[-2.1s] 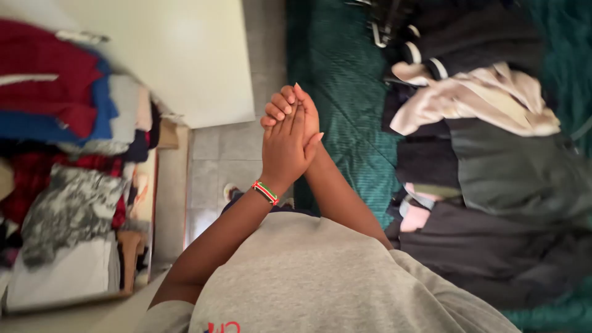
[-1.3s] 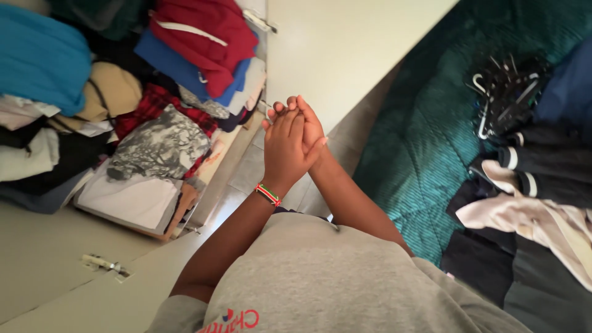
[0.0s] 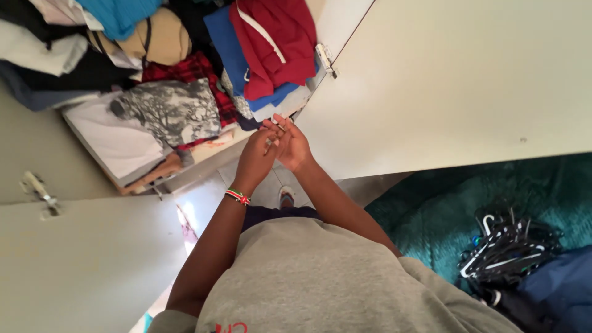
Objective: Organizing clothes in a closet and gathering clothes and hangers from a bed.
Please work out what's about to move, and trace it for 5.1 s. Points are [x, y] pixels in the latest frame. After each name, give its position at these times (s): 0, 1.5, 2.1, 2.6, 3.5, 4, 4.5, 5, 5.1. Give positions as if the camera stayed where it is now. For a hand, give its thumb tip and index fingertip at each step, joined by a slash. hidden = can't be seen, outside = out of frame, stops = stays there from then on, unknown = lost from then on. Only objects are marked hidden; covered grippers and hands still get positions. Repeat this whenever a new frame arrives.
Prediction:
grey tree-print folded shirt: [171, 111] [171, 111] [171, 111] [171, 111] [171, 111] [171, 111] [184, 111] [178, 101] [183, 102]
left hand: [278, 143]/[275, 136] [227, 176]/[223, 172] [185, 182]/[185, 181] [196, 174]/[195, 172] [197, 169]/[196, 165] [206, 156]/[204, 153] [187, 151]/[185, 151] [180, 144]/[180, 142] [178, 142]/[179, 141]
right hand: [289, 119]/[275, 116] [242, 151]/[233, 155] [204, 159]/[195, 163] [210, 152]/[202, 158] [203, 149]/[197, 155] [219, 138]/[214, 139] [215, 107]/[223, 104] [204, 82]/[204, 77] [211, 80]/[214, 73]

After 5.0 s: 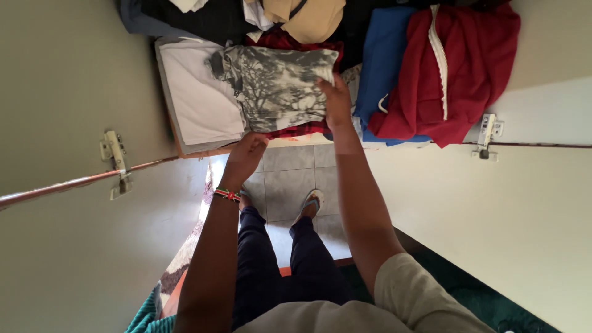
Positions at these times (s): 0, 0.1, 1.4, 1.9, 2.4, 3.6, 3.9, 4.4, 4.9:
left hand: [265, 144]/[265, 141] [264, 140]/[264, 138] [285, 77]/[274, 60] [281, 81]/[272, 65] stops
right hand: [320, 81]/[320, 72] [327, 80]/[332, 71] [295, 90]/[299, 70] [293, 97]/[296, 77] stops

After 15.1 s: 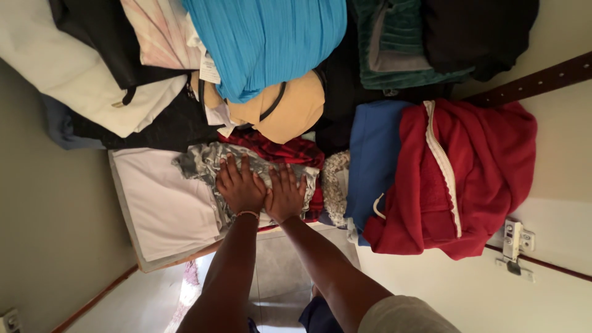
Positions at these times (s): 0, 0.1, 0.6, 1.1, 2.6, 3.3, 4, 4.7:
grey tree-print folded shirt: [254, 181] [255, 180] [254, 180] [258, 178] [272, 209] stops
stack of folded white, grey and tan clothes: [166, 206] [166, 206] [166, 206] [166, 206] [166, 206] [176, 256] [183, 234] [188, 216]
left hand: [254, 173]/[244, 155] [254, 172]/[243, 155] [255, 173]/[243, 154] [261, 172]/[249, 155] [162, 263]/[136, 262] [163, 261]/[178, 232] [185, 246]/[184, 233] [202, 249]/[195, 236]
right hand: [270, 188]/[273, 166] [270, 188]/[273, 167] [269, 186]/[273, 165] [273, 187]/[277, 165] [146, 202]/[141, 173] [181, 272]/[162, 253] unknown

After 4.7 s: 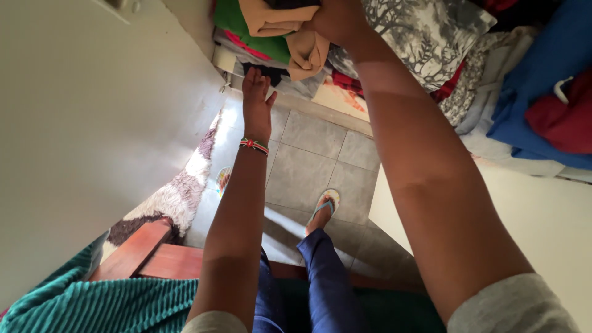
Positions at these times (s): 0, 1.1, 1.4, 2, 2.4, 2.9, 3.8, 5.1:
stack of folded white, grey and tan clothes: [282, 11] [277, 10] [275, 7] [272, 1] outside outside stops
left hand: [261, 81]/[252, 69] [242, 74]/[229, 65] [246, 68]/[241, 67] [236, 69]/[231, 64] [224, 66]/[239, 56] [245, 75]/[252, 69] [343, 101]/[362, 97] [425, 183]/[448, 182]
right hand: [295, 26]/outside [286, 25]/outside [283, 34]/outside [270, 42]/outside [271, 70]/[270, 20] [270, 103]/[267, 83] [370, 159]/[367, 134] [444, 332]/[468, 293]

